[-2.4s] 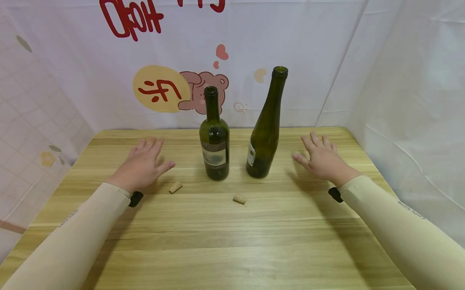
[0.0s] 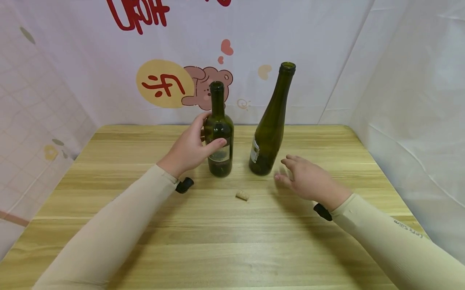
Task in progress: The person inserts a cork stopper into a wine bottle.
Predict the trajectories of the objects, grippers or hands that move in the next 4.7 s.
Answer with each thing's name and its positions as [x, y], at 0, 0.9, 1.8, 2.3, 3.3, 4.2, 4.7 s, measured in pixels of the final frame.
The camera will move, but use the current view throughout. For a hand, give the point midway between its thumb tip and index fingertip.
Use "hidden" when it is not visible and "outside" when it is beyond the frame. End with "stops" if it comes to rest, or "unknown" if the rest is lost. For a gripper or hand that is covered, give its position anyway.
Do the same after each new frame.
right hand: [280, 169] [265, 178] [242, 199] [243, 198] [243, 198] [242, 198] [241, 192]

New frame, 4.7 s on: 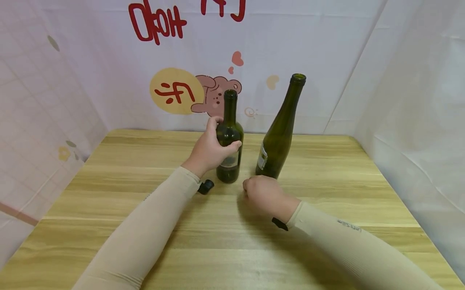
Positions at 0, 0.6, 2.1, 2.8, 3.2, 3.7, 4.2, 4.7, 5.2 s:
tan cork stopper: hidden [245, 184] [249, 152] [248, 138] [248, 136] [247, 130] [246, 116] [244, 99] [242, 87]
right hand: [250, 196] [249, 188] [251, 157] [250, 143] [249, 141] [248, 135] [245, 119] [245, 102] [242, 90]

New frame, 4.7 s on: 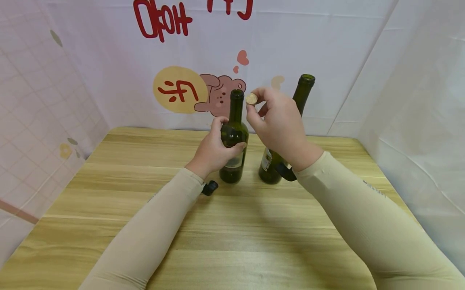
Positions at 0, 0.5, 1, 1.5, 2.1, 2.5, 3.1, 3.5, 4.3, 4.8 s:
tan cork stopper: [251, 99] [249, 87] [244, 83] [241, 83] stops
right hand: [252, 102] [249, 90] [243, 85] [240, 86] [237, 88] stops

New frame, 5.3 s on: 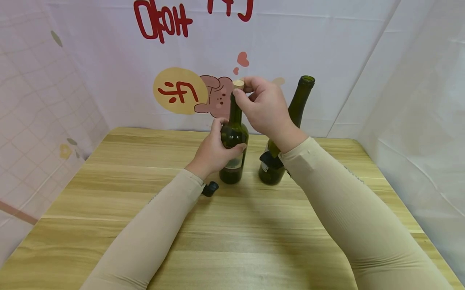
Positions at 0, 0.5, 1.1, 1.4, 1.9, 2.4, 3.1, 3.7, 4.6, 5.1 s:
right hand: [235, 90] [235, 90] [234, 90] [234, 90] [238, 96] [257, 106] [295, 115] [299, 114] [282, 128] [283, 130]

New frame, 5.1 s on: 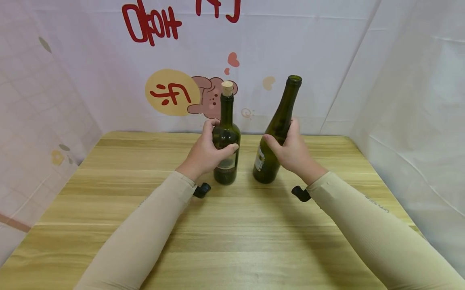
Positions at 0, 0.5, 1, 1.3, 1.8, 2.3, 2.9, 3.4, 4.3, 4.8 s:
left hand: [229, 132] [230, 132] [229, 133] [229, 134] [222, 140] [204, 158] [189, 180] [183, 192] [180, 196] [180, 196]

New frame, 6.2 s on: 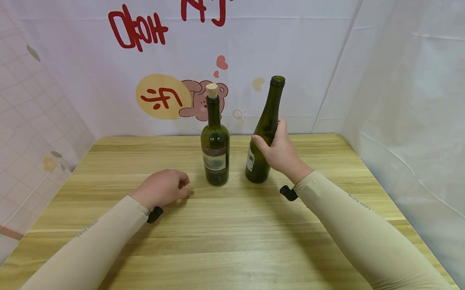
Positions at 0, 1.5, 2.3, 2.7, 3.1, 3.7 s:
tan cork stopper: [188, 188] [209, 182] [217, 179] [223, 176] [230, 170] [240, 158]
left hand: [186, 192] [208, 187] [216, 185] [222, 182] [231, 175] [239, 164]

